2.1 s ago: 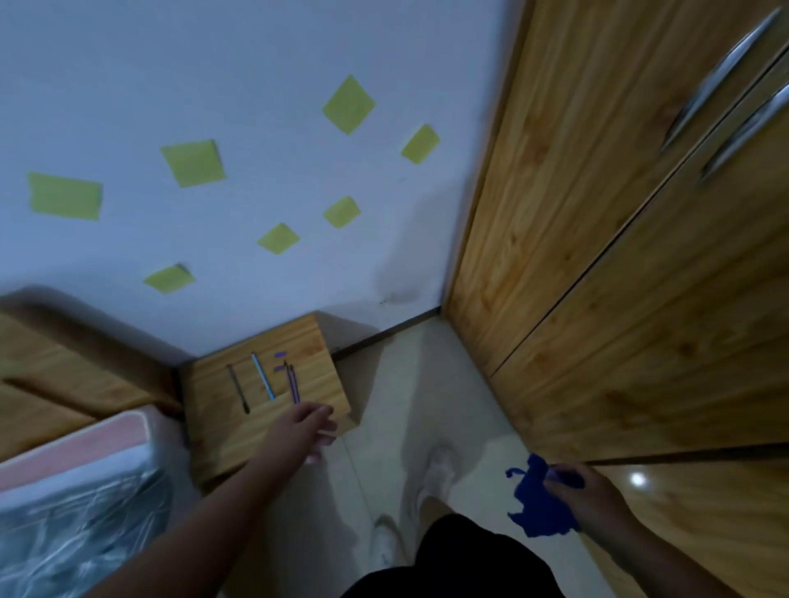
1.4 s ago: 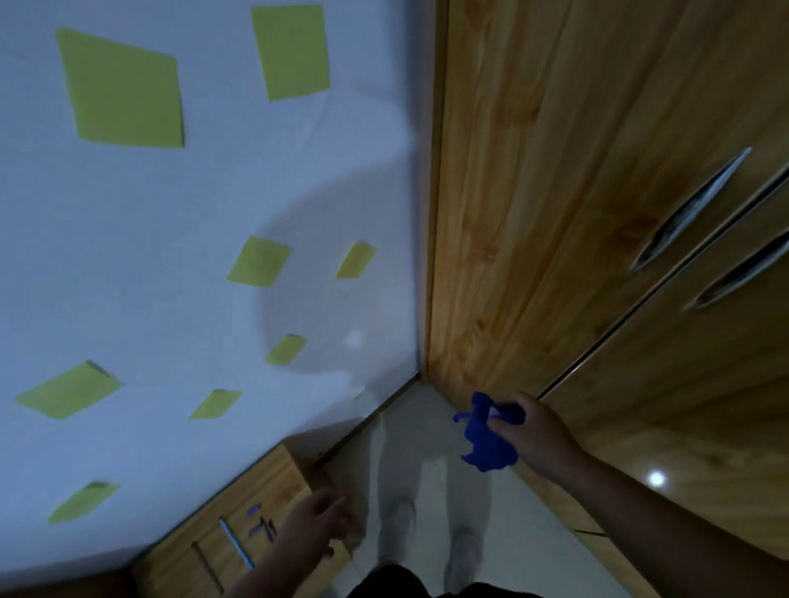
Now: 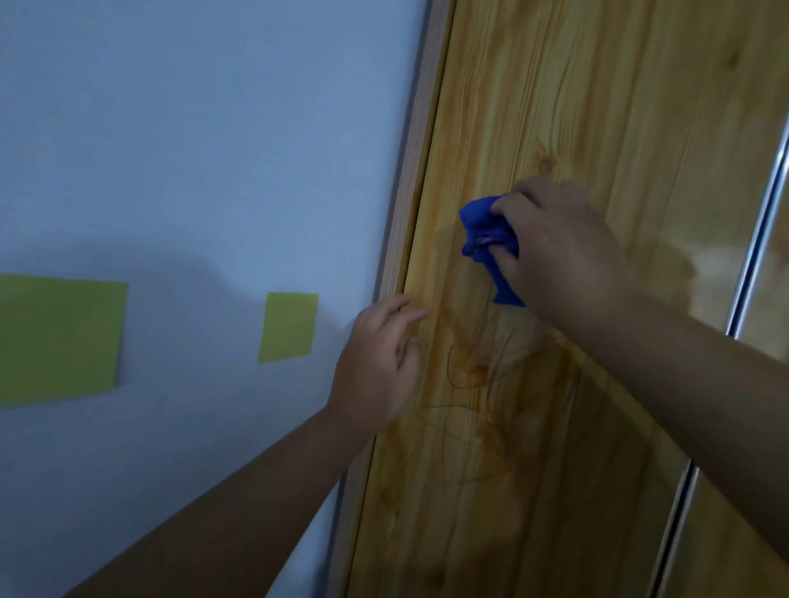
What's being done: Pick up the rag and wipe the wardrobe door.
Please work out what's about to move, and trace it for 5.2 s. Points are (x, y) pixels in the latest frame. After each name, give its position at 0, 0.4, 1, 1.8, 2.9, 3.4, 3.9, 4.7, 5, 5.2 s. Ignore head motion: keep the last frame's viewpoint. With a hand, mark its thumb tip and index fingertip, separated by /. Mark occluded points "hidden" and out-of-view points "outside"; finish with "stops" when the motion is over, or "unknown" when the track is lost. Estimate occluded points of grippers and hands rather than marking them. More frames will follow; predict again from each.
blue rag: (491, 244) (431, 381) (455, 335) (382, 502) (476, 393) (463, 476) (584, 268) (501, 470) (610, 325) (645, 276)
left hand: (406, 340)/(420, 314) (393, 354)/(412, 326) (385, 354)/(407, 328) (387, 345)/(395, 312) (437, 395)/(442, 351) (427, 388)/(441, 348) (446, 395)/(443, 350) (453, 397)/(443, 348) (509, 389)/(515, 342) (513, 390)/(519, 349)
right hand: (497, 238)/(501, 215) (445, 425)/(438, 401) (472, 335)/(459, 317) (393, 545)/(404, 540) (494, 410)/(487, 385) (488, 509)/(482, 495) (608, 247)/(600, 228) (536, 515)/(512, 481) (636, 312)/(616, 289) (676, 253)/(659, 238)

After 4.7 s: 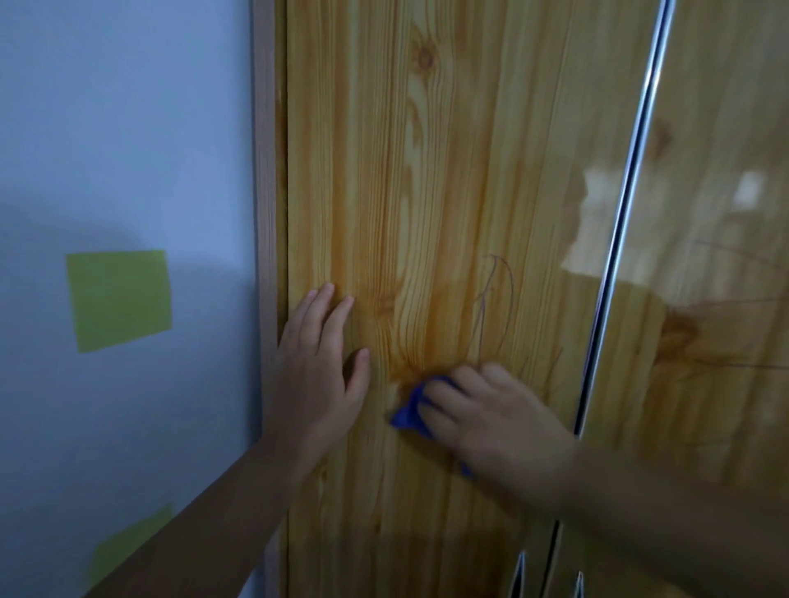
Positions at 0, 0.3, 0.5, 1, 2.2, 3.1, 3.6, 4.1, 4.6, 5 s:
blue rag: (419, 411) (508, 241) (537, 181) (433, 492) (488, 474) (530, 123) (377, 456) (414, 534) outside (721, 114)
left hand: (361, 346)/(344, 295) (416, 327)/(416, 275) (421, 327)/(423, 282) (419, 326)/(423, 280) (421, 329)/(422, 280) (421, 328)/(423, 280) (387, 322)/(408, 279) (460, 323)/(465, 275) (655, 249)/(662, 178) (613, 232)/(628, 178)
right hand: (457, 445)/(430, 419) (531, 222)/(511, 200) (565, 150)/(548, 136) (448, 522)/(446, 516) (526, 523)/(496, 481) (564, 79)/(547, 68) (398, 479)/(396, 478) (428, 542)/(426, 549) outside (780, 77)/(751, 70)

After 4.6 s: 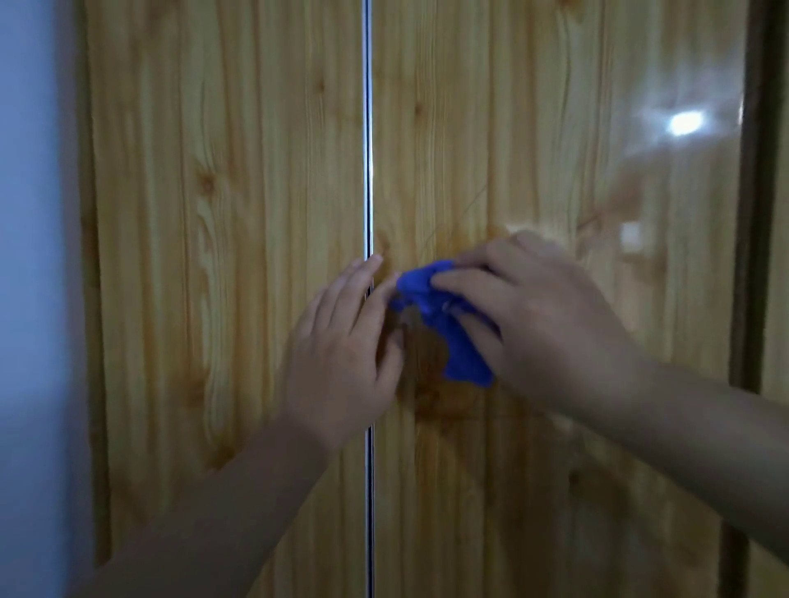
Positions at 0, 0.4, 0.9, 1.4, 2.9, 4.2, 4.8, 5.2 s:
blue rag: (441, 314) (418, 227) (372, 515) (443, 300) (500, 298) (508, 460) (545, 342) (547, 365)
left hand: (390, 329)/(387, 274) (363, 316)/(372, 273) (367, 319)/(372, 280) (370, 324)/(373, 279) (383, 336)/(372, 277) (478, 316)/(486, 254) (484, 290)/(490, 238) (484, 288)/(490, 238)
right hand: (462, 300)/(449, 278) (440, 205)/(431, 197) (396, 549)/(388, 549) (457, 285)/(437, 268) (521, 286)/(501, 264) (526, 465)/(505, 427) (567, 330)/(551, 305) unknown

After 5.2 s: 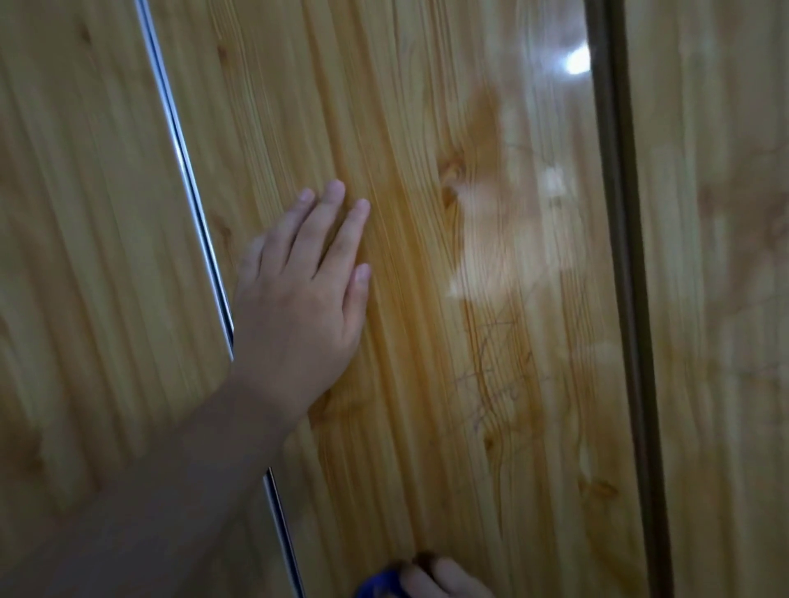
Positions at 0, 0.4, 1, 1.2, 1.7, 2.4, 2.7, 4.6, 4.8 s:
blue rag: (437, 332) (443, 357) (422, 383) (392, 572) (479, 341) (480, 486) (481, 546) (584, 453) outside

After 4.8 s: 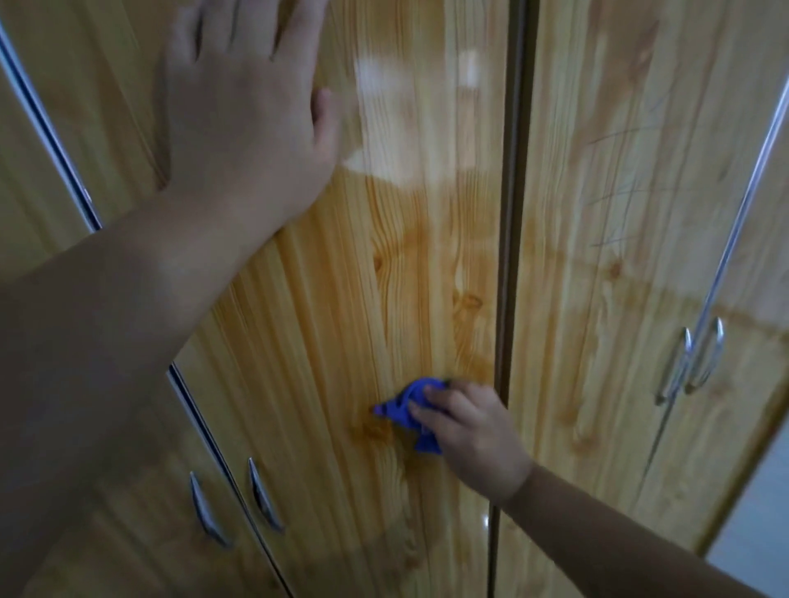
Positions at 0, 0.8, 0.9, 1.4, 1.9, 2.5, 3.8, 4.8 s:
blue rag: (414, 411) (670, 107) (693, 18) outside (538, 261) outside outside (683, 182)
right hand: (427, 426)/(414, 401) (696, 95)/(672, 71) outside outside (554, 270)/(535, 254) outside outside (691, 192)/(691, 153)

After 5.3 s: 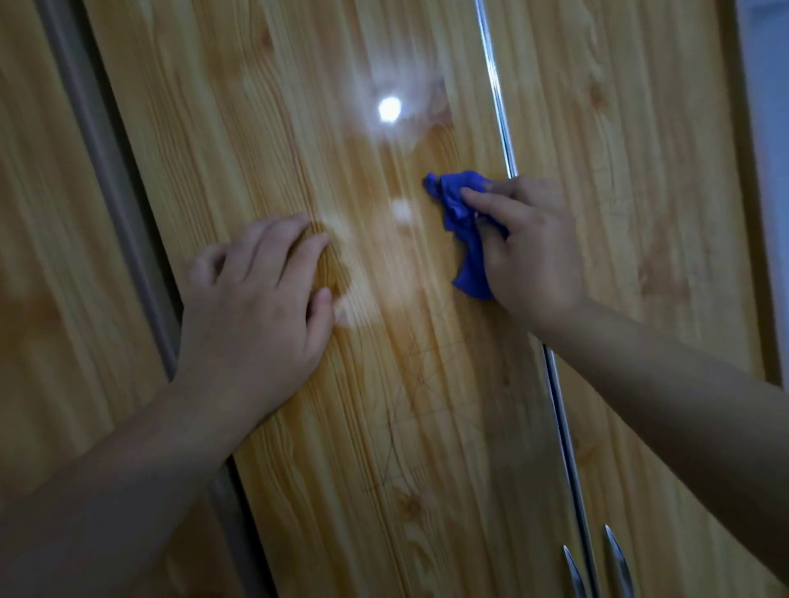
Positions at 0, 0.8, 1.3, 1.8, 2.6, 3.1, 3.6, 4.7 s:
blue rag: (469, 228) (397, 423) (393, 307) (389, 573) (494, 334) (410, 584) (507, 377) (554, 490)
left hand: (315, 286)/(305, 237) (318, 292)/(307, 233) (316, 293)/(308, 232) (338, 299)/(308, 230) (346, 294)/(305, 228) unknown
right hand: (486, 214)/(470, 195) (422, 434)/(394, 407) (418, 293)/(399, 273) (412, 582)/(394, 571) (519, 324)/(504, 304) (428, 584)/(412, 559) (536, 361)/(522, 342) (574, 481)/(557, 454)

